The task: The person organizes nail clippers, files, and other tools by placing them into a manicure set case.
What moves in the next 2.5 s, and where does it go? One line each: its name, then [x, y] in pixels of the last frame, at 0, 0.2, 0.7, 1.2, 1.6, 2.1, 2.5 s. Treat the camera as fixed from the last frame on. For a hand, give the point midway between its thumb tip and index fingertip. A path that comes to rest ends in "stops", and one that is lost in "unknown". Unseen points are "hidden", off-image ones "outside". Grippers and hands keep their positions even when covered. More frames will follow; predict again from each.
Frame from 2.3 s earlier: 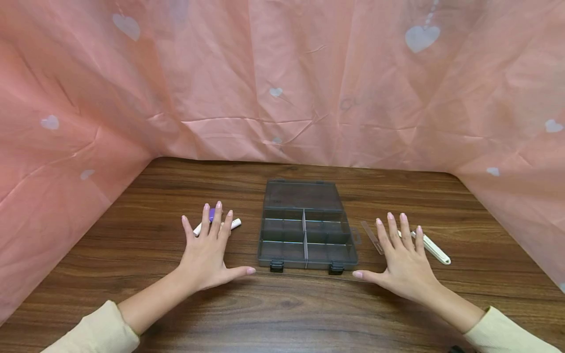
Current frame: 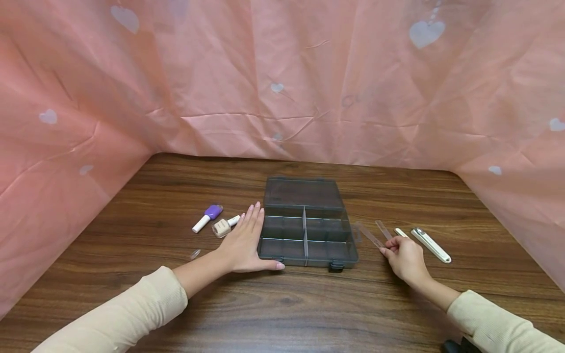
clear glass nail file: [372, 237] [371, 237] [370, 236] [372, 237] [375, 228] [365, 213] [344, 212]
right hand: [389, 250] [388, 250] [390, 249] [393, 247] [397, 240] [388, 223] [369, 220]

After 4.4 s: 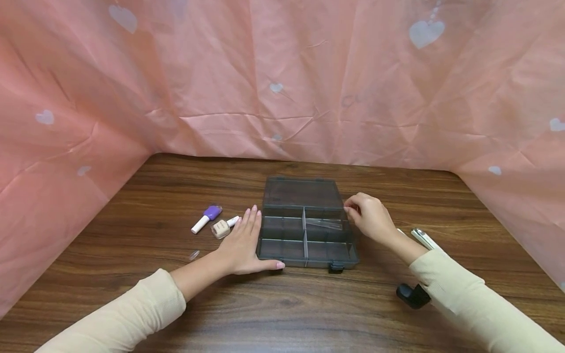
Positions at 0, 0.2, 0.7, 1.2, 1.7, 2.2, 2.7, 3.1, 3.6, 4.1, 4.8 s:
clear glass nail file: hidden hidden [388, 236] [388, 236] [388, 236] [385, 238] [383, 238] [383, 238] [379, 228] [367, 216] [338, 217]
right hand: [350, 209] [359, 210] [395, 223] [403, 245] [404, 251] [406, 252] [406, 250] [404, 248] [401, 237] [389, 225] [361, 222]

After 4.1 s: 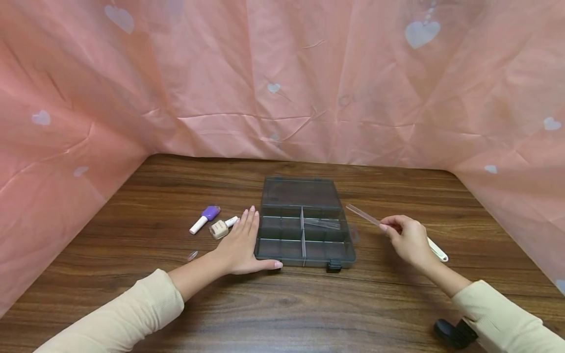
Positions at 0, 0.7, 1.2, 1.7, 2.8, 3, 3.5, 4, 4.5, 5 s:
clear glass nail file: [365, 216] [336, 217] [325, 223] stops
right hand: [386, 224] [359, 222] [347, 224] [344, 227] [378, 221] [392, 223] [413, 237] [412, 246] stops

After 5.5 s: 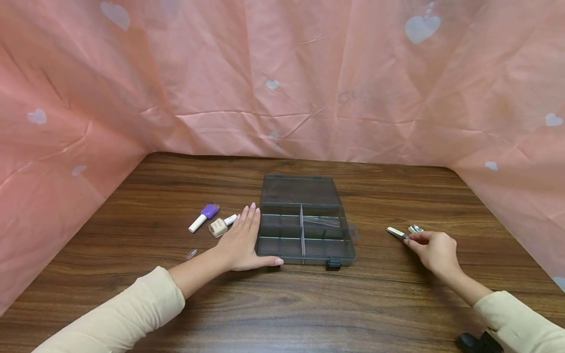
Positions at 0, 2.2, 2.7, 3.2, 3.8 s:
small white nail clipper: [398, 233] [320, 238] [316, 241] stops
right hand: [412, 241] [336, 240] [330, 242] [333, 239] [370, 225]

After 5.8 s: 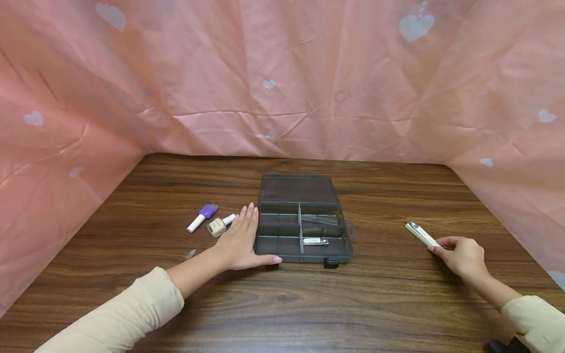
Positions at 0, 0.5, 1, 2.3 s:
large white nail clipper: [425, 237] [415, 232] [408, 228] [373, 220]
right hand: [439, 246] [430, 239] [424, 234] [389, 226]

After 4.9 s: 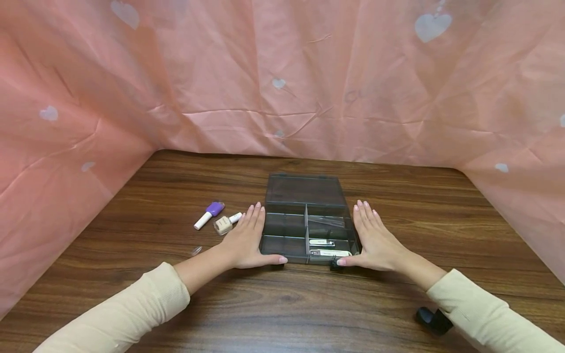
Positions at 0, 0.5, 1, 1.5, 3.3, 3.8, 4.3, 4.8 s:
beige nail polish bottle: [228, 224] [228, 224] [229, 223] [228, 222] [240, 216] [257, 211] [271, 210] [281, 214]

